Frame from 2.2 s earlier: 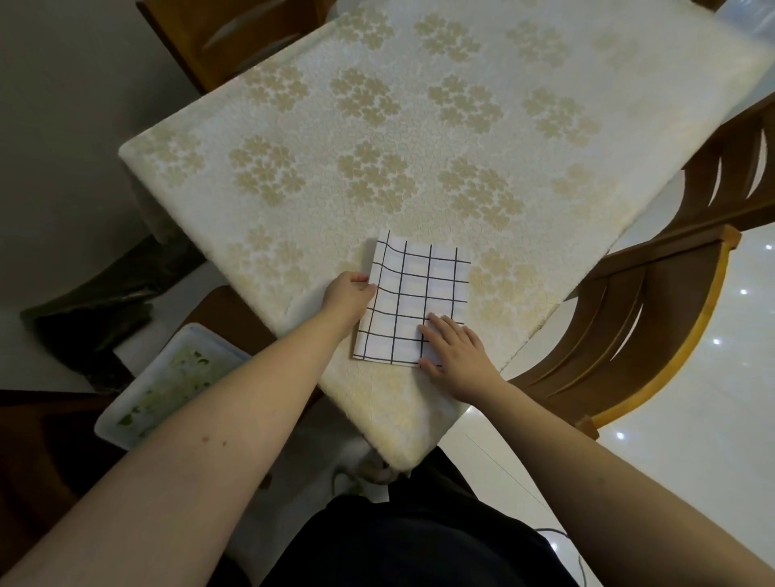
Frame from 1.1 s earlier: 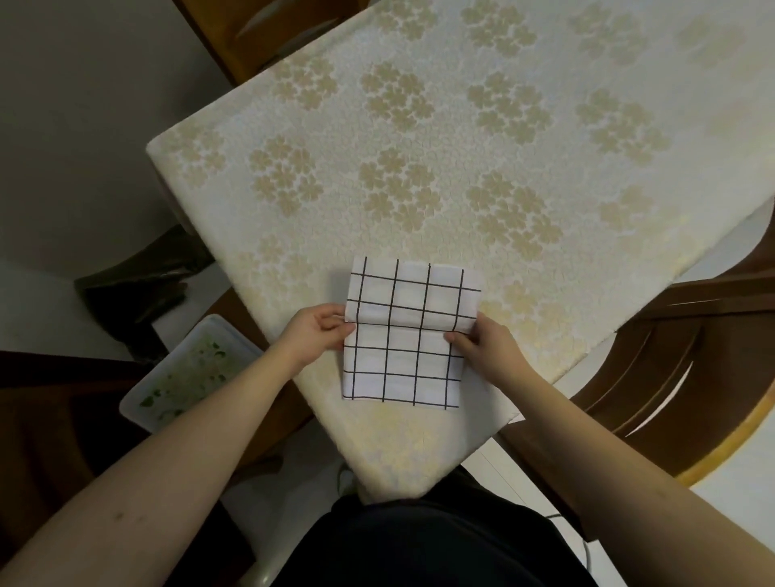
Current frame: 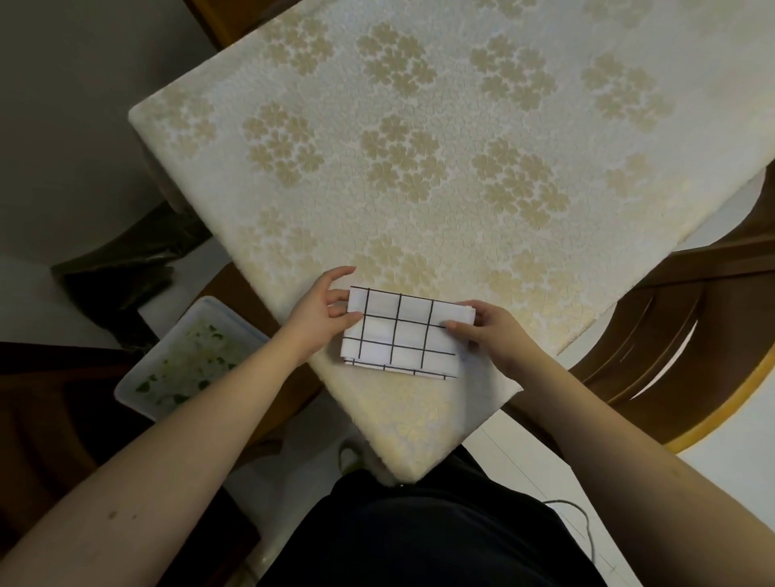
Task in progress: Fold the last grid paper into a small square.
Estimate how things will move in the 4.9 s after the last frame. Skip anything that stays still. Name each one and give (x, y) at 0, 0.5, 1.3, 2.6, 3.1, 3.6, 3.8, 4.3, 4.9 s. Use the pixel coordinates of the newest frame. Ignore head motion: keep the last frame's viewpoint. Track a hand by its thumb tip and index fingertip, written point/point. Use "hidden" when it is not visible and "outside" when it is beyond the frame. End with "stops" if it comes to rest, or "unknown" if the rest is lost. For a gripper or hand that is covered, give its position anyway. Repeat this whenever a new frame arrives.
white grid-patterned paper: (406, 332) (407, 331) (430, 393) outside outside outside outside outside outside
left hand: (362, 315)/(356, 271) (355, 314)/(361, 307) (365, 378)/(356, 349) outside outside outside outside outside outside
right hand: (444, 324)/(447, 311) (450, 313)/(449, 317) (491, 389)/(493, 373) outside outside outside outside outside outside

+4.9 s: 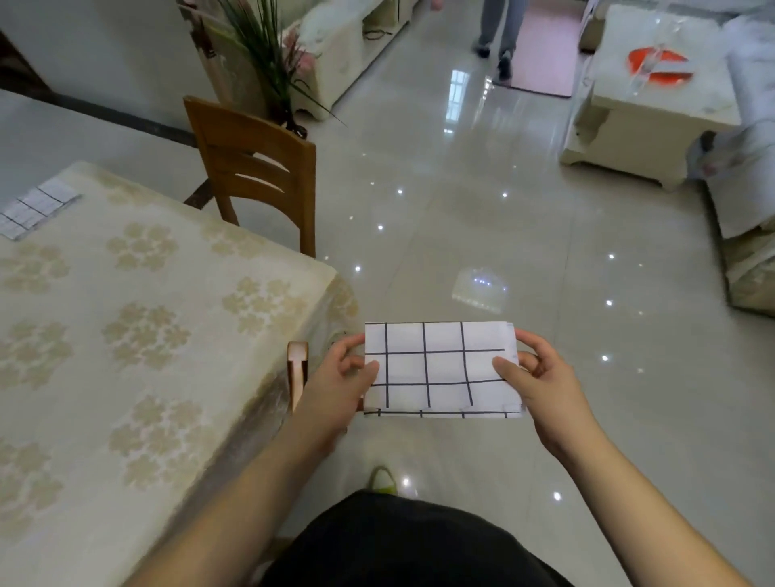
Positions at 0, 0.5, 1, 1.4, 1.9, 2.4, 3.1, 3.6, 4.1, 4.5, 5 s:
white grid-patterned paper: (441, 369) (452, 243) (445, 157) (388, 114) (340, 57) (313, 27) (210, 16) (150, 25) (76, 30) (35, 60) outside
left hand: (377, 362)/(370, 336) (402, 235)/(394, 217) (402, 162)/(390, 147) (352, 120)/(340, 109) (309, 63)/(298, 52) (290, 32)/(275, 25) (189, 26)/(175, 19) (134, 40)/(119, 35) (67, 43)/(49, 42) (43, 78)/(24, 76) (5, 125)/outside
right hand: (496, 362)/(502, 330) (493, 237)/(497, 218) (479, 142)/(478, 129) (417, 100)/(413, 89) (367, 45)/(362, 35) (332, 15)/(324, 8) (223, 3)/outside (160, 10)/(149, 6) (76, 16)/(62, 12) (23, 44)/(7, 44) outside

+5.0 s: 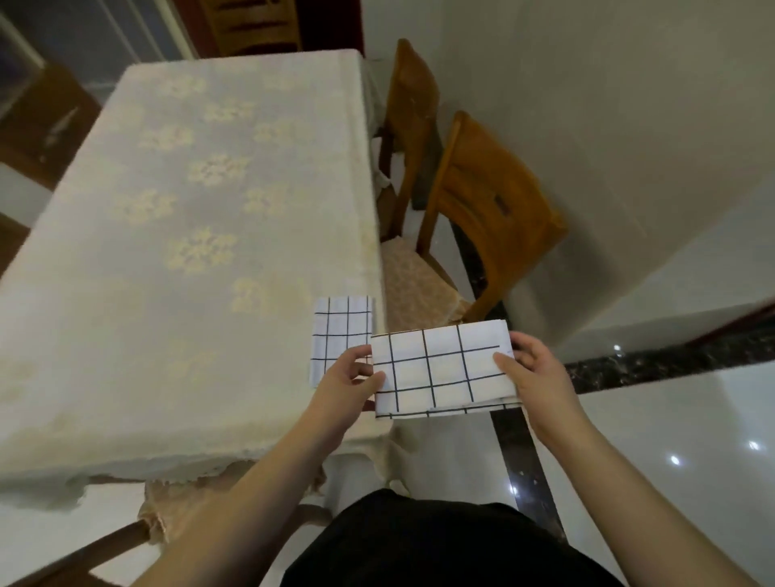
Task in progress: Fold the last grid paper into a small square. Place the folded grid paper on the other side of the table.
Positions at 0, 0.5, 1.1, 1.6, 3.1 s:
white grid-patterned paper: (443, 368) (400, 315) (356, 329) (343, 340) (343, 347)
left hand: (384, 373)/(378, 351) (359, 348)/(343, 335) (342, 378)/(332, 380) (334, 381)/(329, 389) (363, 359)/(305, 373)
right hand: (496, 355)/(503, 332) (430, 281)/(426, 264) (355, 284)/(343, 279) (339, 299)/(327, 295) (337, 333)/(311, 307)

